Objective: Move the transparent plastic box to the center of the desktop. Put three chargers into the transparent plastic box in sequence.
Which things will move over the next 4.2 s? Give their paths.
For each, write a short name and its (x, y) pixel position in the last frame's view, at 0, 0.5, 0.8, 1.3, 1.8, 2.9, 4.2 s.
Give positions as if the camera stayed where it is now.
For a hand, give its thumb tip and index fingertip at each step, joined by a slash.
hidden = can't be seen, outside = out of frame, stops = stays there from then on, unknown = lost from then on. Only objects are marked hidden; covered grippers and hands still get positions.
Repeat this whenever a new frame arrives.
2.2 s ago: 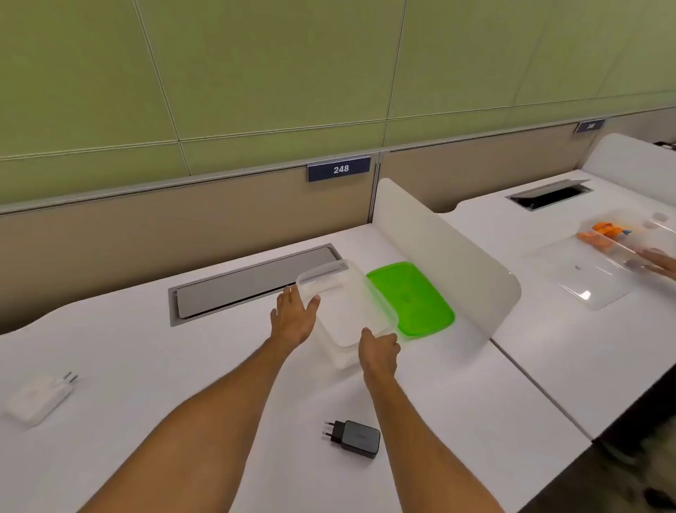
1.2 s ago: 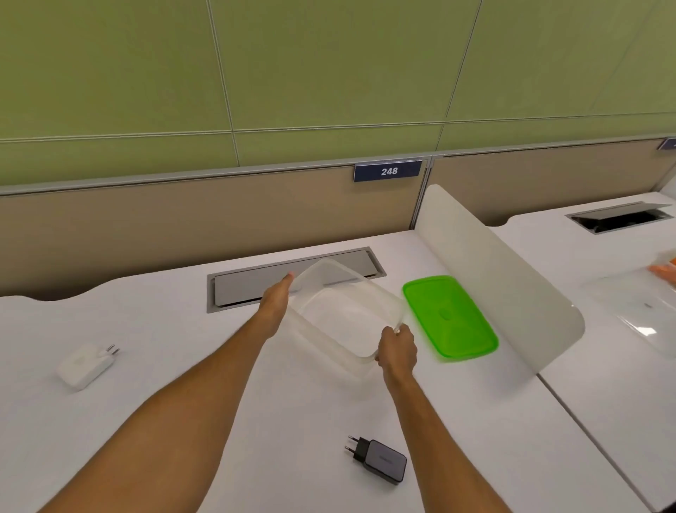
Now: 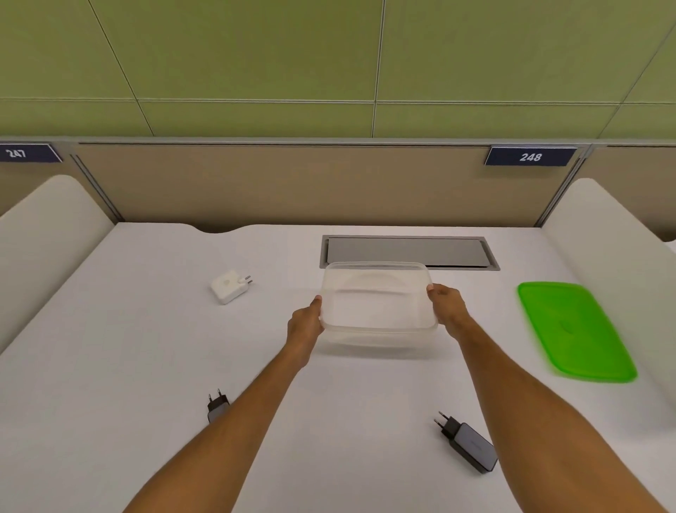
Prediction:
dark gray charger: (470, 444) (470, 444) (470, 444) (470, 444) (465, 436) (426, 379) (377, 312)
left hand: (317, 299)/(325, 312) (320, 304)/(326, 311) (313, 350)/(309, 340) (339, 410)/(331, 378) (346, 424)/(337, 391) stops
right hand: (431, 287)/(423, 292) (436, 289)/(426, 298) (455, 297)/(443, 312) (452, 363)/(452, 368) (445, 426)/(465, 410) (423, 388)/(428, 376) (381, 319)/(381, 309)

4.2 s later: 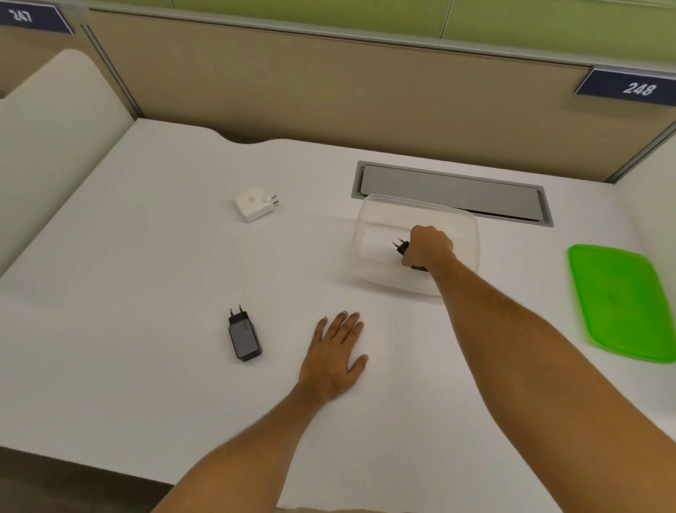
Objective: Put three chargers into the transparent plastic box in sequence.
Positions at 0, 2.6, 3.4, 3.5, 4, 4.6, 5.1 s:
dark gray charger: (411, 253) (421, 270) stops
dark gray charger: (244, 336) (289, 256) (393, 245) (391, 249) (385, 260) (381, 256) (381, 256)
left hand: (363, 352)/(358, 321) (364, 355)/(355, 324) (364, 354)/(357, 321) (363, 353)/(357, 321) (363, 353)/(357, 321) (363, 354)/(357, 320) (340, 322)/(328, 292)
right hand: (414, 261)/(416, 250) (278, 268)/(299, 258) (384, 247)/(403, 239) (384, 252)/(402, 244) (385, 260)/(400, 258) (381, 236)/(389, 233) (341, 235)/(339, 234)

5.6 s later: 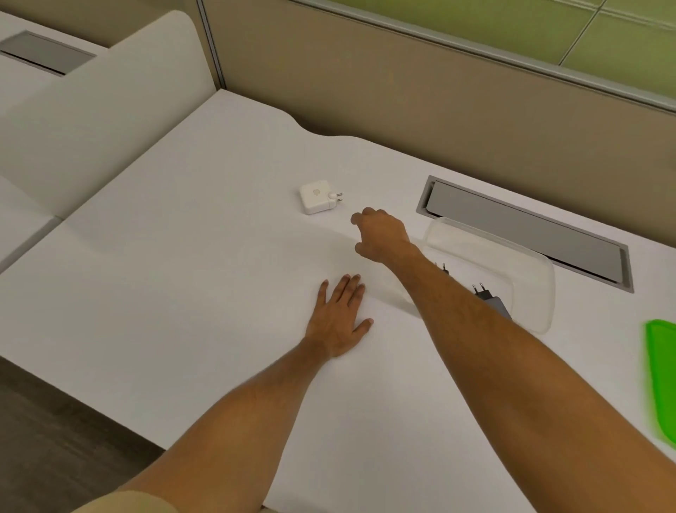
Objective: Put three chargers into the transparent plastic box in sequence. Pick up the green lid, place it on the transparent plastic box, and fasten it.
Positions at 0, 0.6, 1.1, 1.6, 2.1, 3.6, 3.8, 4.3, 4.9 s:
white square charger: (318, 197) (318, 197) (311, 198) (313, 201) (357, 177) (445, 262) (447, 263) stops
right hand: (361, 242)/(357, 219) (329, 215)/(321, 185) (321, 211)/(316, 184) (318, 217)/(322, 185) (357, 204)/(369, 160) (436, 278)/(454, 249) (438, 278)/(454, 250) (513, 263)/(525, 245) (639, 384)/(659, 372)

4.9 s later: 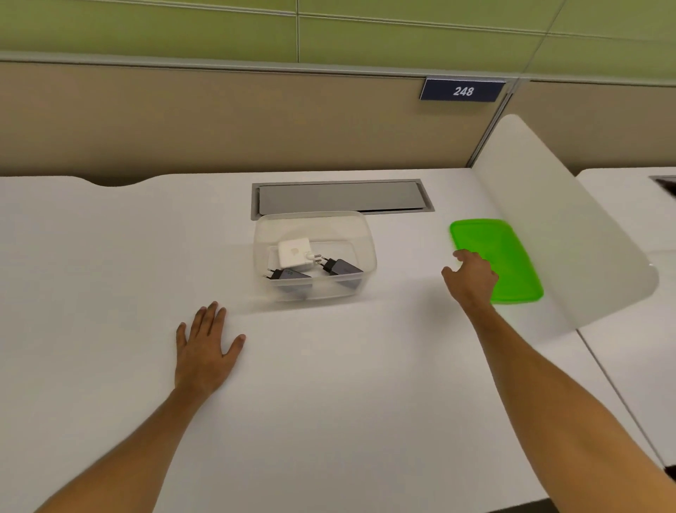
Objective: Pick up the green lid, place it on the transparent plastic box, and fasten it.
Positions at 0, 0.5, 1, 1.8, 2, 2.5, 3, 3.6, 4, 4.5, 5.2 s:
green plastic lid: (496, 259) (496, 259) (496, 260) (433, 195) (405, 178) (340, 215) (324, 226) (320, 246) (317, 248) stops
left hand: (239, 336)/(221, 312) (241, 336)/(222, 312) (240, 337)/(222, 313) (248, 298)/(225, 271) (260, 265)/(235, 243) (260, 232)/(269, 227) (263, 228)/(257, 229) (262, 251)/(251, 243) (258, 254)/(251, 246) (254, 258)/(267, 268) (254, 212)/(256, 223)
right hand: (451, 273)/(459, 258) (483, 305)/(492, 294) (489, 304)/(489, 297) (470, 180)/(478, 169) (446, 148)/(454, 136) (390, 166)/(395, 161) (358, 199)/(367, 191) (352, 228)/(367, 214) (349, 227)/(369, 215) (358, 221)/(371, 229) (373, 224)/(372, 236)

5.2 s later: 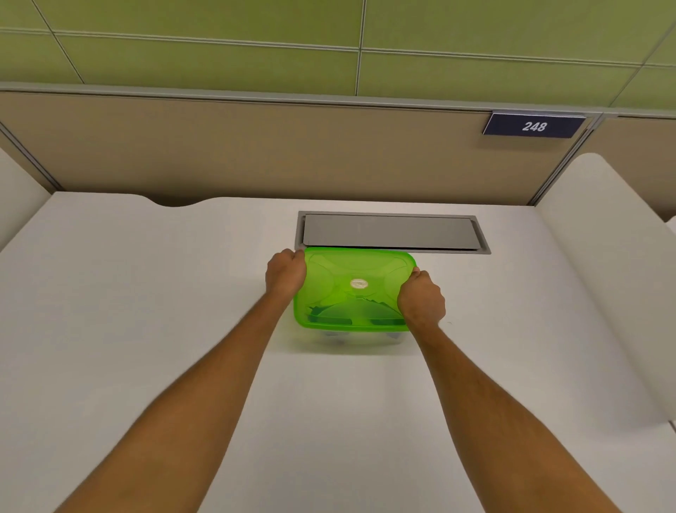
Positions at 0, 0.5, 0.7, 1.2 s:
left hand: (297, 247)/(298, 257) (310, 238)/(304, 247) stops

